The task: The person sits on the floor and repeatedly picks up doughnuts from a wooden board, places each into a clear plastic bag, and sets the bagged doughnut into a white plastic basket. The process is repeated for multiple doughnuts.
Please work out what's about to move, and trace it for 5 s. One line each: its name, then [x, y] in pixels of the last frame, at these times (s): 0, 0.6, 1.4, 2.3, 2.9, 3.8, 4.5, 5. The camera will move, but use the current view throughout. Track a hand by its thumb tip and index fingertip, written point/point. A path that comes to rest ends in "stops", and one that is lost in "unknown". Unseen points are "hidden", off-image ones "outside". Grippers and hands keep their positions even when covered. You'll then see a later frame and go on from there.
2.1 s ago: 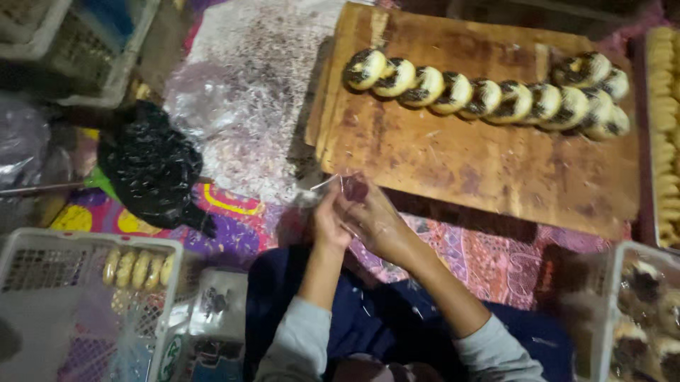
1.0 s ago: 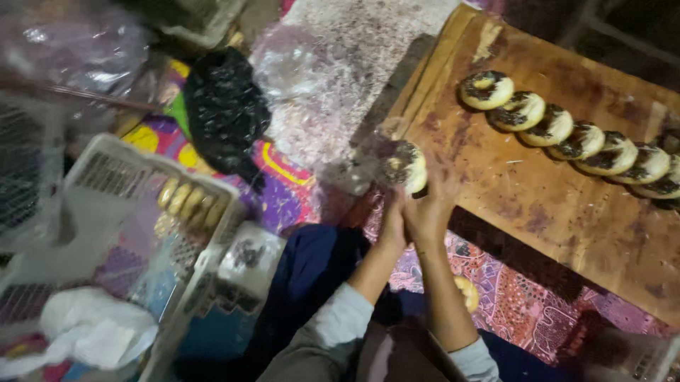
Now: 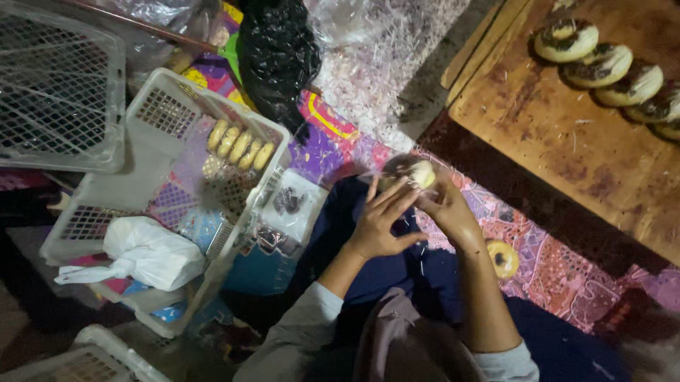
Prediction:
chocolate and cheese doughnut: [410, 175] [375, 237] [375, 239] [487, 259] [444, 227] [450, 200] [377, 180] [357, 179]
bagged doughnut: [499, 260] [499, 260] [499, 260] [505, 261] [470, 224] [430, 204] [395, 172] [373, 165]
clear plastic bag: [405, 173] [375, 233] [373, 234] [481, 261] [439, 232] [451, 199] [383, 183] [367, 183]
left hand: [424, 226]/[416, 192] [360, 212]/[365, 208] [341, 204]/[365, 208] [493, 251]/[481, 244] [436, 234]/[440, 211] [412, 203]/[417, 186] [372, 185]/[379, 170] [354, 183]/[354, 168]
right hand: [411, 195]/[417, 164] [379, 228]/[371, 209] [402, 222]/[386, 217] [502, 248]/[507, 252] [527, 222]/[537, 205] [479, 198]/[480, 184] [417, 190]/[425, 180] [403, 162]/[397, 151]

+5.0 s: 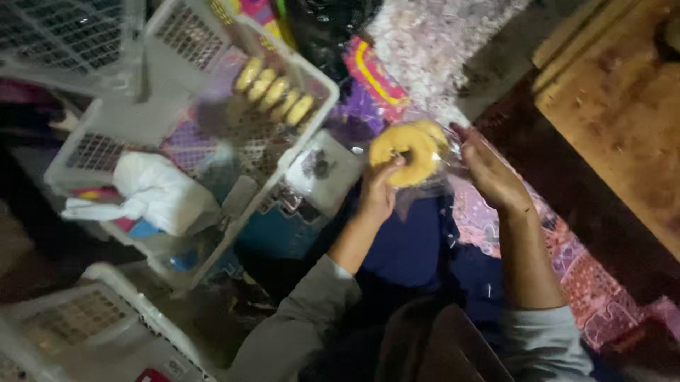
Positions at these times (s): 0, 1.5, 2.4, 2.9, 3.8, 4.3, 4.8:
chocolate and cheese doughnut: [404, 155] [405, 225] [494, 223] [431, 212] [222, 60] stops
bagged doughnut: [427, 143] hidden [419, 223] [407, 200] [244, 74] [234, 70] [235, 65]
clear plastic bag: [409, 159] [401, 225] [487, 224] [423, 215] [220, 60] stops
left hand: [395, 157]/[397, 139] [384, 224]/[376, 236] [422, 254]/[427, 248] [391, 207]/[390, 208] [290, 190]/[291, 188] [350, 167]/[352, 168] [280, 61]/[272, 56]
right hand: [461, 146]/[452, 128] [436, 220]/[439, 198] [517, 212]/[500, 201] [438, 205]/[434, 198] [277, 65]/[269, 61] [333, 31]/[330, 25] [369, 72]/[367, 61]

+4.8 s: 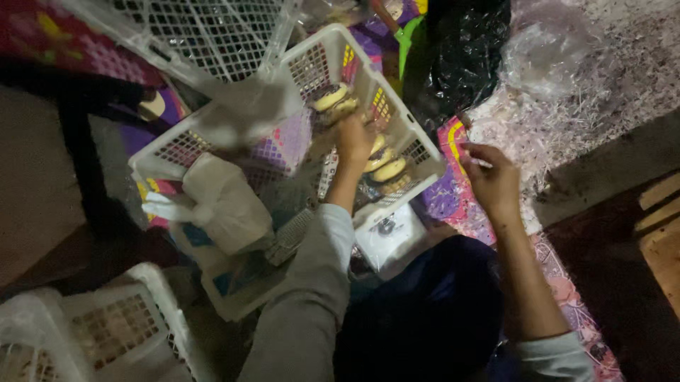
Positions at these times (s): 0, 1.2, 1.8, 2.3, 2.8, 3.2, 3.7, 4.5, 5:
small stack of clear plastic bags: hidden hidden hidden hidden [390, 237] [386, 245] [377, 236] [404, 285] [411, 291]
left hand: [378, 116]/[371, 109] [312, 104]/[310, 106] [486, 189]/[490, 168] [449, 205]/[431, 174] [388, 242]/[384, 235] [399, 217]/[386, 222] [385, 225]/[383, 223] [399, 263]/[392, 266] [407, 270]/[408, 270]
right hand: [465, 157]/[465, 146] [372, 126]/[368, 120] [435, 170]/[434, 162] [441, 197]/[448, 184] [405, 215]/[400, 219] [389, 249]/[388, 240] [391, 226]/[402, 229] [435, 328]/[437, 313] [585, 352]/[597, 366]

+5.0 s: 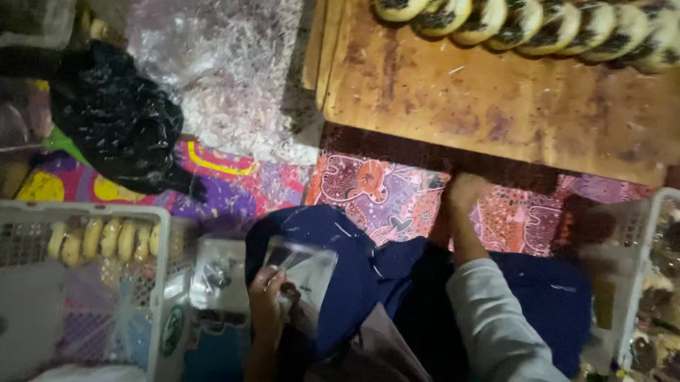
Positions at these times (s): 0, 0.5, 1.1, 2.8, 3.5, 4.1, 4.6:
small stack of clear plastic bags: [299, 281] [296, 287] [306, 286] [315, 283] [390, 198] [385, 201] [381, 200]
left hand: [278, 273]/[281, 271] [281, 278]/[285, 279] [284, 274]/[283, 272] [291, 278]/[293, 271] [379, 187]/[379, 178] [382, 187]/[384, 161] [364, 183]/[359, 169]
right hand: [456, 176]/[471, 175] [426, 174]/[444, 160] [394, 153]/[401, 148] [279, 109]/[284, 99] [405, 200]/[403, 200] [389, 201]/[394, 201] [393, 193]/[391, 193]

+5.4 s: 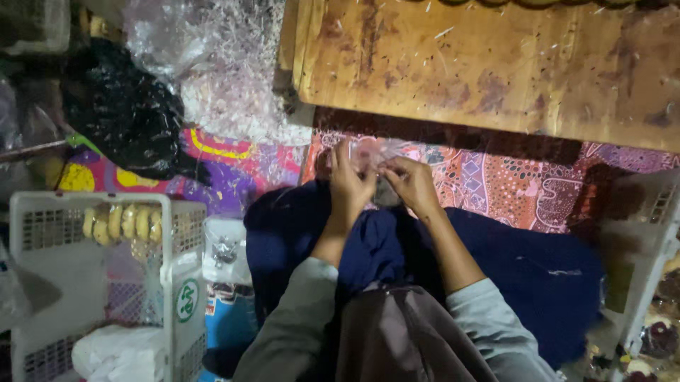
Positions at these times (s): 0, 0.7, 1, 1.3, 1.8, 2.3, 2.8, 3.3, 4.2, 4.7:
chocolate and cheese doughnut: outside outside outside outside [338, 109] [300, 184] [275, 270] [278, 271] [299, 254] [283, 246]
clear plastic bag: [369, 159] [342, 130] [279, 82] [272, 82] [311, 106] [280, 196] [263, 261] [264, 266] [295, 250] [279, 247]
left hand: [368, 164]/[348, 142] [342, 112]/[339, 100] [266, 79]/[276, 69] [256, 85]/[270, 70] [365, 141]/[315, 121] [348, 231]/[319, 199] [274, 234]/[280, 227] [273, 244]/[277, 236] [252, 243]/[273, 220] [271, 244]/[278, 250]
right hand: [383, 169]/[383, 162] [360, 162]/[351, 139] outside [383, 43]/outside [345, 126]/[357, 80] [328, 189]/[330, 147] [292, 247]/[293, 241] [333, 186]/[324, 166] [330, 236]/[319, 217] [330, 213]/[337, 222]

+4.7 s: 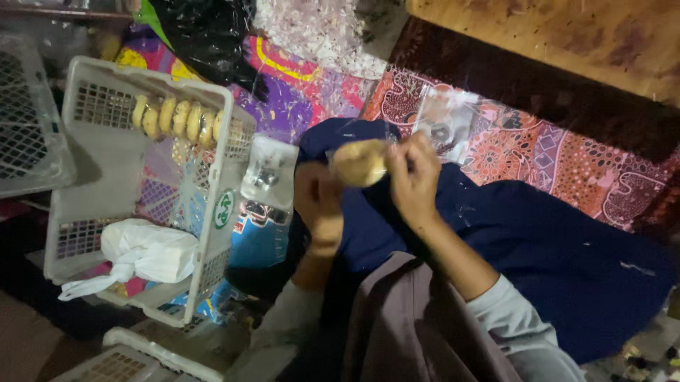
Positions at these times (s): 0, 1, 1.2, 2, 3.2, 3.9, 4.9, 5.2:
chocolate and cheese doughnut: [359, 163] [496, 159] [518, 158] stops
clear plastic bag: [359, 161] [497, 158] [518, 158] stops
clear plastic bag: hidden hidden hidden [448, 136] [452, 123] [474, 111] [488, 63] [440, 7]
left hand: [327, 170]/[330, 178] [442, 109]/[446, 94] [456, 110]/[445, 99] [437, 117]/[449, 97] [448, 106]/[445, 85] [470, 119]/[478, 104] [475, 59]/[471, 36] outside
right hand: [398, 151]/[400, 164] [483, 106]/[491, 99] [457, 128]/[461, 122] [472, 120]/[497, 104] [463, 106]/[463, 103] [518, 88]/[505, 71] [484, 106]/[492, 69] outside

